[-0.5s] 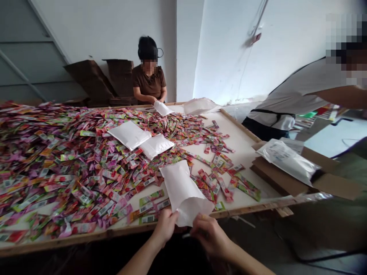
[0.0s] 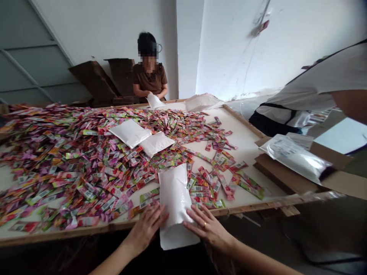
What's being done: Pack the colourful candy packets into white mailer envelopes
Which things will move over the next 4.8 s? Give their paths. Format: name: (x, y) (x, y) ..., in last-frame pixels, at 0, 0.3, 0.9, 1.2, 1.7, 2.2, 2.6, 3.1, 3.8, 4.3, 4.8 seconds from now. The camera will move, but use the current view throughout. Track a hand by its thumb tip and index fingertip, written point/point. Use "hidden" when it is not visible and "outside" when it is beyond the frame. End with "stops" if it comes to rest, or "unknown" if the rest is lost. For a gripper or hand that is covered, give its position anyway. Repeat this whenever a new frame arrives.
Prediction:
white mailer envelope: (176, 203) (177, 200) (178, 195) (207, 154) (225, 145) stops
bunch of colourful candy packets: hidden hidden hidden hidden hidden hidden (136, 179) (154, 177) (157, 159) (167, 169) (156, 188)
left hand: (155, 230)/(168, 215) (164, 239)/(173, 229) (170, 206)/(168, 206) (151, 183)/(154, 180) (146, 186)/(149, 180) (145, 185)/(143, 182) (137, 180)/(142, 180) (142, 185)/(142, 183) (133, 173)/(135, 167) (135, 188)/(136, 184) (147, 194)/(150, 191)
right hand: (199, 231)/(185, 224) (199, 230)/(192, 229) (183, 199)/(187, 202) (217, 155)/(220, 158) (167, 170)/(165, 169) (166, 171)/(171, 166) (169, 176)/(171, 175) (165, 171)/(162, 170) (160, 165)/(161, 162) (170, 173)/(169, 168) (164, 193)/(162, 187)

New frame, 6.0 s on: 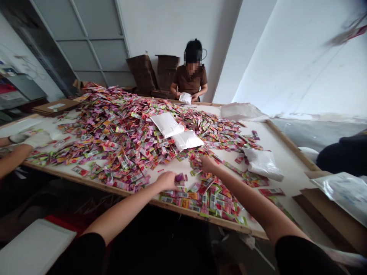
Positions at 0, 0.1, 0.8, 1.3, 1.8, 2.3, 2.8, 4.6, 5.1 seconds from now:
white mailer envelope: hidden hidden hidden hidden hidden hidden hidden outside (3, 260)
bunch of colourful candy packets: (195, 162) (194, 169) (177, 189) (240, 155) (216, 155) (225, 161) (235, 173) hidden hidden
left hand: (179, 191)/(176, 181) (178, 192)/(176, 185) (165, 197)/(165, 190) (178, 172)/(177, 169) (204, 174)/(200, 167) (211, 186)/(206, 179) (202, 171)/(202, 170) (157, 218)/(156, 181) (39, 261)/(42, 256)
right hand: (202, 168)/(200, 164) (201, 172)/(198, 166) (187, 200)/(184, 190) unknown

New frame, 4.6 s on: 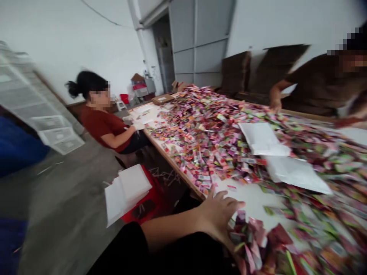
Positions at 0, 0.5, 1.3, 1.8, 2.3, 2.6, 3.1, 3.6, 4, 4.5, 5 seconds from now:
white mailer envelope: (134, 182) (132, 179) (221, 178) (309, 226) (309, 216) (309, 216) (317, 212) (307, 217) (336, 209) outside outside
bunch of colourful candy packets: hidden hidden hidden (325, 273) (284, 259) (290, 267) (292, 232) (287, 234) (302, 236) (316, 247) outside
left hand: (236, 244)/(244, 203) (138, 190)/(139, 188) (218, 194)/(223, 189) (284, 233)/(283, 239) (299, 234)/(295, 241) (292, 226)/(289, 233) (302, 234)/(305, 244) (293, 236)/(300, 244) (299, 238)/(304, 242) (307, 225)/(314, 223) (298, 260)/(316, 259)

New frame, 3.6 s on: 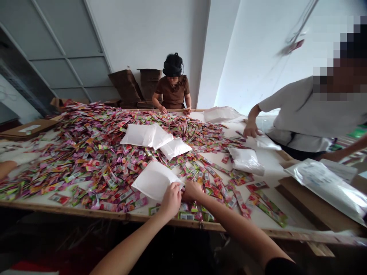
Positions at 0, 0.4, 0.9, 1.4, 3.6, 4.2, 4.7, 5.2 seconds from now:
white mailer envelope: (157, 182) (165, 167) (195, 155) (192, 168) (187, 194) (185, 201) (184, 201) (184, 197)
bunch of colourful candy packets: (183, 188) (187, 183) (190, 184) (195, 199) hidden hidden hidden hidden
left hand: (179, 189)/(184, 190) (181, 188)/(185, 187) (181, 177)/(182, 174) (183, 201)/(187, 193) (185, 221)/(181, 218) (172, 221)/(172, 231) (169, 227)/(179, 225) (174, 200)/(173, 201)
right hand: (182, 192)/(187, 188) (184, 188)/(190, 176) (191, 187)/(193, 184) (195, 190)/(196, 192) (191, 217)/(184, 216) unknown

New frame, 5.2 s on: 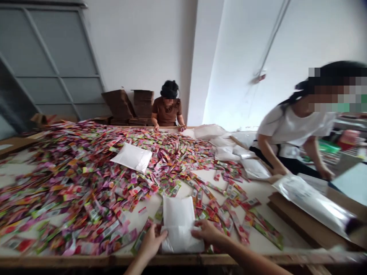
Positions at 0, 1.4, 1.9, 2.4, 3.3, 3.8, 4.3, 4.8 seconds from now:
white mailer envelope: (179, 224) (224, 166) stops
bunch of colourful candy packets: hidden hidden hidden hidden (169, 186) (180, 184) (174, 188) (160, 181)
right hand: (193, 230)/(195, 228) (161, 196)/(160, 185) (184, 203)/(186, 206) unknown

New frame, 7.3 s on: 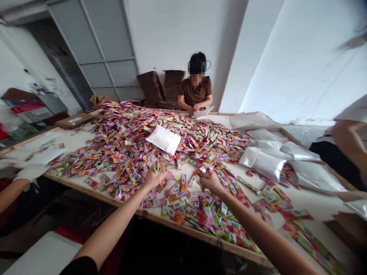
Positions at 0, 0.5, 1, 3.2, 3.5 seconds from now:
bunch of colourful candy packets: (205, 173) (187, 176) (194, 185) (199, 179) (189, 182)
left hand: (166, 173)/(165, 175) (167, 179)/(165, 173) (195, 194)/(194, 185) (172, 173)/(170, 175) (182, 178)/(180, 182)
right hand: (201, 177)/(201, 174) (185, 182)/(188, 174) (193, 190)/(194, 180) unknown

